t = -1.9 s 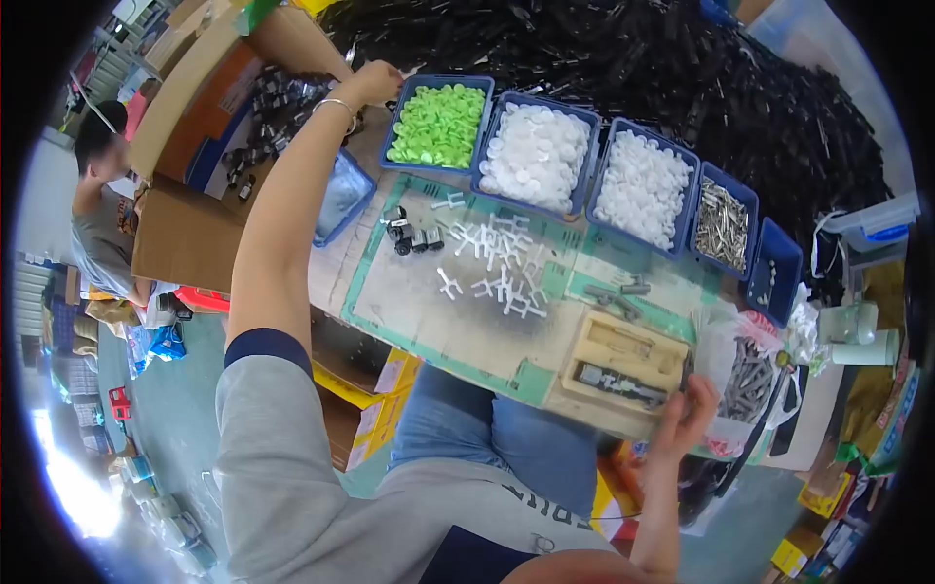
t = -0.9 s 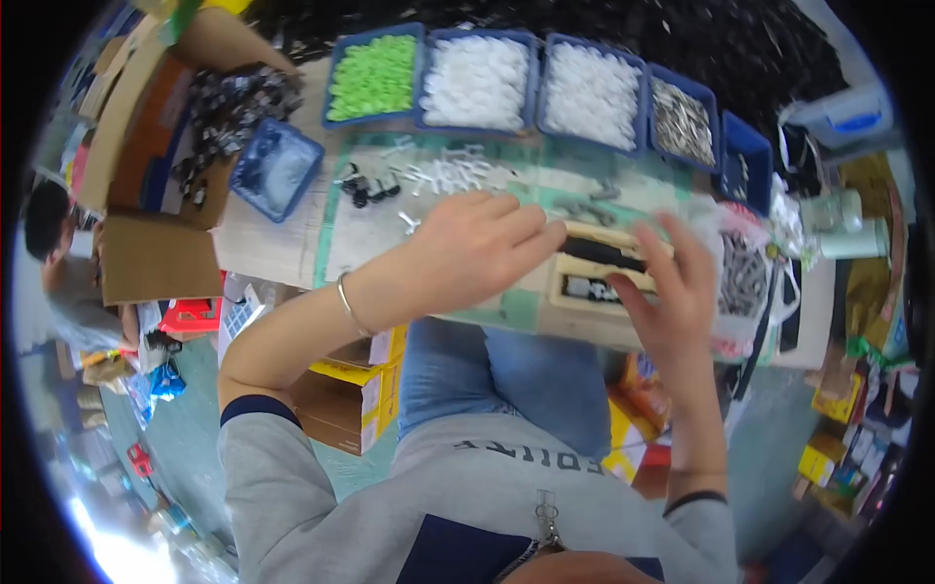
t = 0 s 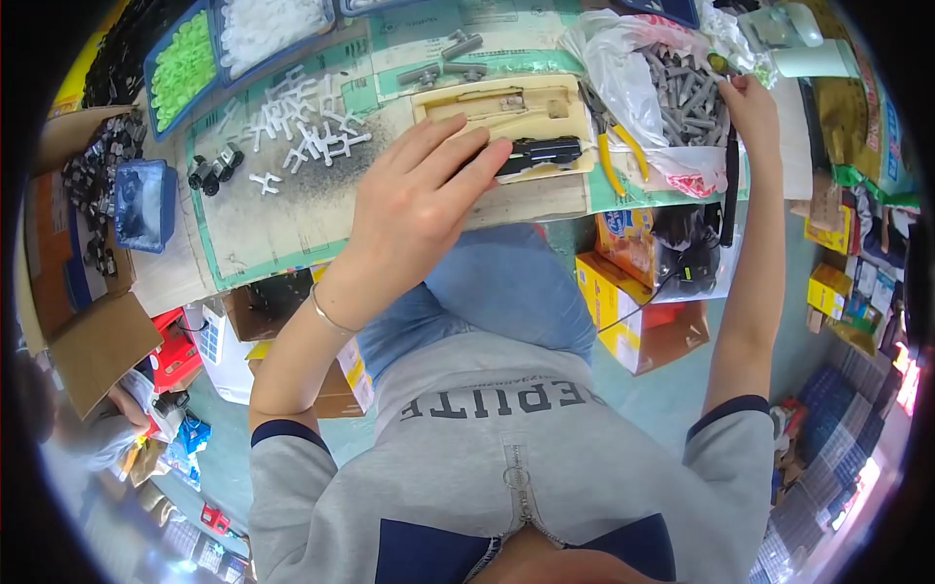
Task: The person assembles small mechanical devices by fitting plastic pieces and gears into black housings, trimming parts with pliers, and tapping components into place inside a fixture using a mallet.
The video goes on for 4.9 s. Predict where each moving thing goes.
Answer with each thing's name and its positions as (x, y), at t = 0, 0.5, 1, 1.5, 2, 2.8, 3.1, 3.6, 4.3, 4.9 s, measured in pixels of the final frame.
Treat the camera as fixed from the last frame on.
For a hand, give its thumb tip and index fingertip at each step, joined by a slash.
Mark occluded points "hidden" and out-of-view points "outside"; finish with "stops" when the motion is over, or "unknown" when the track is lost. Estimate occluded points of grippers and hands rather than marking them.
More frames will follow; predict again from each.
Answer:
black housing cover: (538, 150) (541, 149) (544, 149) (544, 151) (543, 149) (535, 151) (499, 157) (498, 152) (495, 153) hidden
black device housing with gears: (533, 156) (539, 154) (545, 156) (546, 154) (548, 153) (541, 153) (513, 154) (518, 146) (520, 144) (531, 148)
mallet with yellow and black head: (729, 105) (773, 104) (647, 121) (646, 116) (651, 151) (608, 151) (607, 105) (512, 141) (494, 114) (574, 120)
left hand: (484, 179)/(502, 142) (499, 175)/(510, 145) (502, 169)/(510, 142) (499, 174)/(509, 145) (501, 180)/(508, 144) (506, 176)/(510, 144) (530, 220)/(531, 185) (524, 234)/(525, 202) (518, 229)/(522, 194) (493, 183)/(488, 152)
right hand: (723, 79)/(735, 81) (769, 79)/(763, 77) (638, 137)/(636, 128) (643, 129)/(638, 128) (602, 171)/(595, 140) (612, 172)/(611, 155) (592, 136)/(584, 124) (519, 176)/(518, 156) (509, 136)/(516, 117) (547, 166)/(566, 134)

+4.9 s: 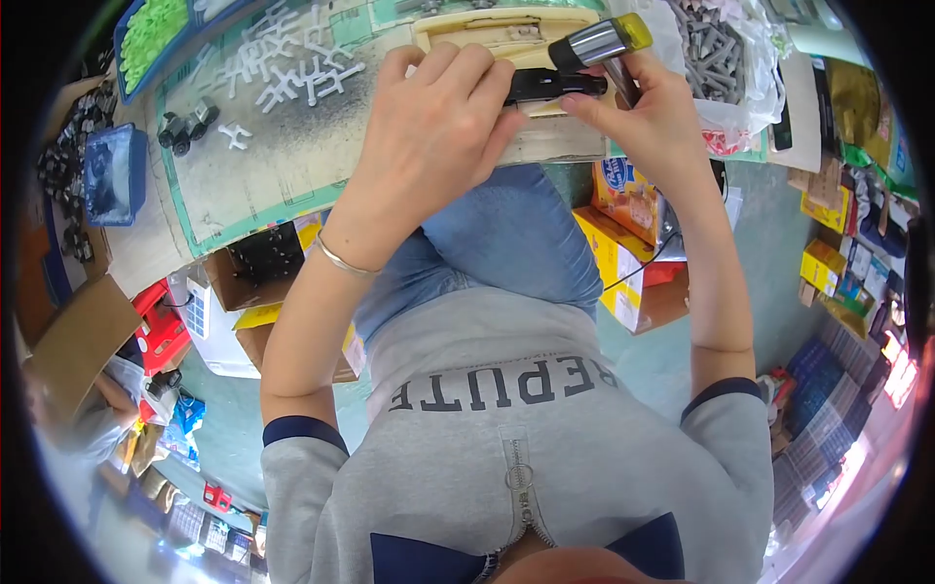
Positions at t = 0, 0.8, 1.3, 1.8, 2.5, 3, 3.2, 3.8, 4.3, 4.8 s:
black device housing with gears: (544, 86) (548, 87) (561, 55) (569, 132) (565, 154) (556, 182) (557, 180) (560, 132) (507, 90) (533, 116)
mallet with yellow and black head: (606, 51) (575, 53) (700, 81) (656, 85) (647, 114) (626, 148) (624, 155) (683, 121) (752, 59) (758, 73)
left hand: (508, 116)/(505, 79) (515, 106)/(513, 70) (528, 80)/(516, 72) (549, 133)/(559, 127) (543, 175)/(562, 155) (529, 227)/(539, 219) (539, 218)/(552, 202) (559, 135)/(553, 134) (475, 64)/(525, 78) (509, 88)/(545, 78)
right hand: (570, 100)/(589, 69) (559, 103)/(569, 60) (631, 80)/(639, 64) (586, 103)/(583, 79) (573, 154)/(581, 126) (565, 193)/(584, 187) (576, 192)/(588, 183) (632, 129)/(633, 114) (749, 54)/(747, 38) (643, 115)/(648, 99)

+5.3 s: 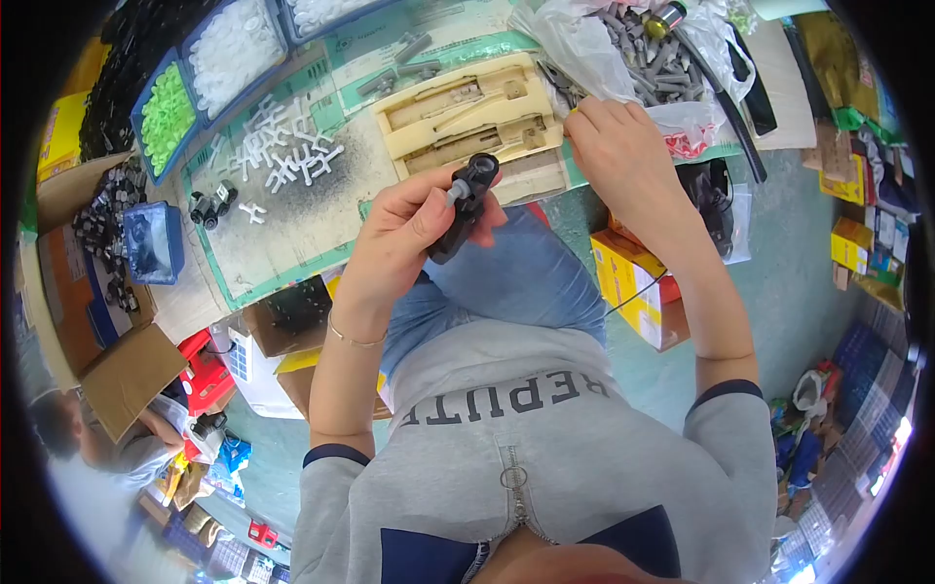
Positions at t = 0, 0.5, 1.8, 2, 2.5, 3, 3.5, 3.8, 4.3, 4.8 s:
black device housing with gears: (463, 207) (482, 220) (503, 227) (502, 225) (512, 234) (512, 239) (520, 228) (506, 232) (505, 237) (496, 224)
small white plastic tip: hidden hidden (627, 147) (625, 148) (603, 171) (564, 211) (544, 215) (543, 215) (540, 214) (556, 213)
left hand: (439, 197)/(487, 173) (469, 208)/(501, 184) (479, 220)/(526, 212) (476, 215)/(522, 220) (477, 227)/(538, 224) (486, 228)/(539, 222) (502, 226)/(530, 214) (501, 237)/(520, 209) (484, 251)/(523, 211) (496, 246)/(516, 207)
right hand: (584, 142)/(579, 131) (576, 139)/(579, 129) (637, 163)/(634, 145) (633, 161)/(630, 142) (621, 159)/(607, 133) (587, 211)/(571, 186) (572, 233)/(556, 217) (579, 232)/(556, 211) (545, 206)/(529, 179) (560, 229)/(561, 201)

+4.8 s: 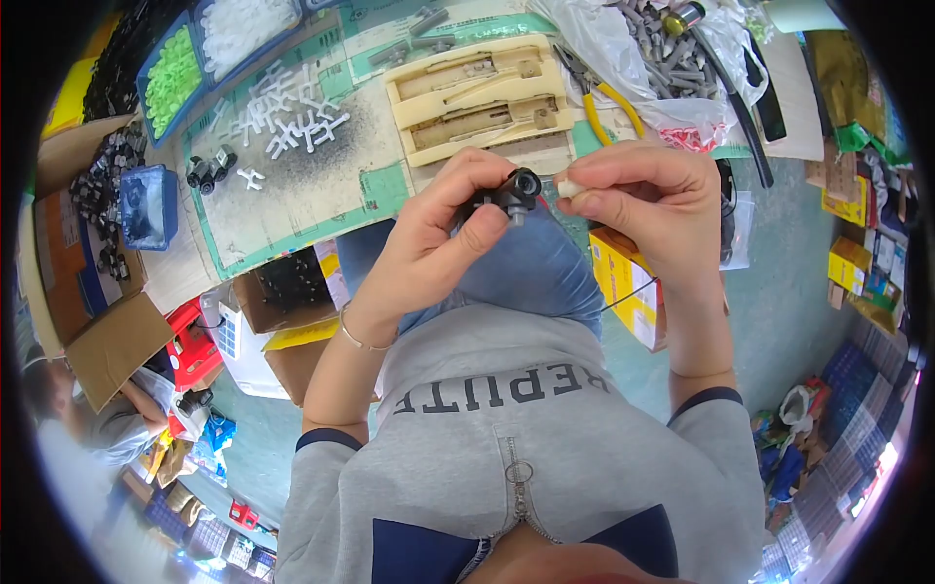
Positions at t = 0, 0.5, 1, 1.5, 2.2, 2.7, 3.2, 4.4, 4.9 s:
black device housing with gears: (504, 196) (502, 211) (504, 204) (520, 197) (498, 228) (507, 209) (503, 217) (469, 216) (493, 209)
small white plastic tip: (568, 187) (548, 194) (541, 183) (539, 186) (517, 223) (528, 205) (523, 212) (501, 207) (509, 205)
left hand: (503, 216)/(525, 181) (516, 229)/(534, 196) (513, 227)/(513, 179) (509, 218)/(512, 177) (517, 258)/(495, 219) (498, 234)/(481, 199) (507, 252)/(486, 216) (510, 251)/(479, 194) (497, 237)/(464, 209)
right hand: (571, 204)/(575, 175) (555, 201)/(553, 186) (547, 191)/(548, 173) (545, 187)/(536, 183) (534, 231)/(524, 216) (540, 217)/(550, 208) (539, 217)/(546, 207) (530, 217)/(539, 202) (530, 210)/(535, 201)

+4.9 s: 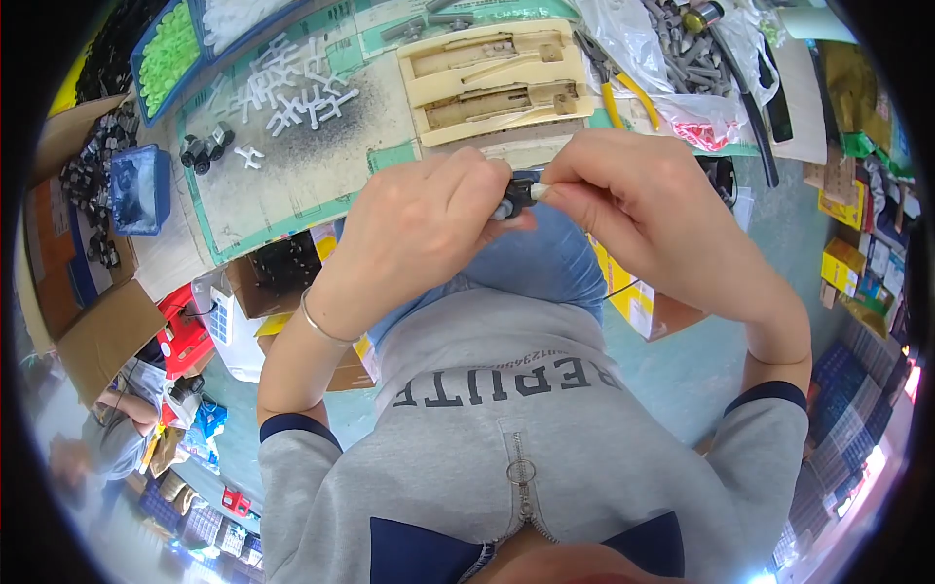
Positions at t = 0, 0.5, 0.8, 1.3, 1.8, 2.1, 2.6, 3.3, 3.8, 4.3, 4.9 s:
black device housing with gears: (517, 194) (517, 187) (508, 200) (505, 211) (519, 191) (514, 188) (521, 155) (494, 171) (507, 179) (497, 160) (435, 161)
small white plastic tip: (539, 191) (541, 179) (535, 191) (535, 204) (538, 180) (539, 166) (541, 144) (531, 168) (523, 174) (508, 148) hidden
left hand: (520, 223)/(488, 193) (522, 210)/(490, 180) (530, 230)/(508, 182) (526, 250)/(507, 208) (504, 216)/(484, 186) (514, 214)/(482, 188) (538, 182)/(488, 152) (507, 198)/(504, 149) (507, 204)/(503, 155) (506, 188)/(494, 141) (370, 91)/(440, 72)
right hand: (561, 198)/(567, 189) (557, 192)/(558, 175) (574, 226)/(553, 185) (579, 236)/(568, 205) (552, 193)/(571, 200) (538, 185)/(549, 194) (553, 159)/(563, 147) (547, 183)/(552, 166) (535, 178)/(545, 182) (523, 160)/(524, 159) (620, 115)/(635, 101)

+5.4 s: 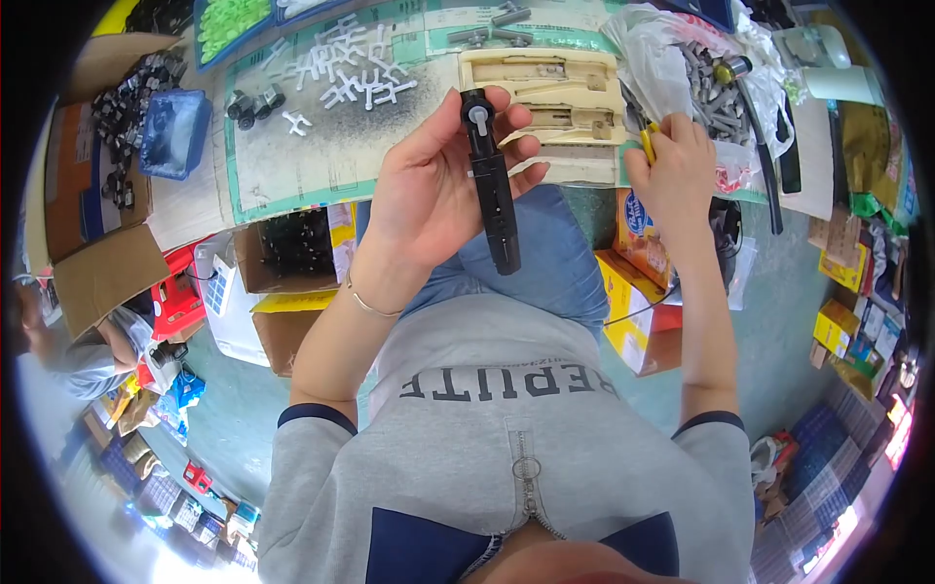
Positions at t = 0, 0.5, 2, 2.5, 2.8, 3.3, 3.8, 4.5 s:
black device housing with gears: (491, 181) (439, 203) (405, 211) (415, 223) (446, 238) (405, 243) (327, 283) (295, 307)
yellow-handled pliers: (643, 128) (647, 126) (506, 221) (512, 228) (584, 209) (642, 100) (633, 99) (633, 99)
small white plastic tip: hidden (415, 141) (432, 188) (452, 204) (450, 230) (418, 236) (344, 238) (273, 242)
left hand: (438, 93)/(499, 92) (405, 165)/(436, 133) (440, 211)/(425, 170) (446, 227)/(444, 185) (445, 247)/(475, 217) (404, 244)/(432, 227) (329, 230)/(342, 236) (262, 248)/(290, 248)
right hand: (643, 155)/(654, 150) (640, 152)/(650, 145) (495, 270)/(532, 259) (507, 264)/(541, 262) (552, 239)/(583, 237) (631, 120)/(651, 114) (635, 112)/(646, 98) (635, 113)/(645, 99)

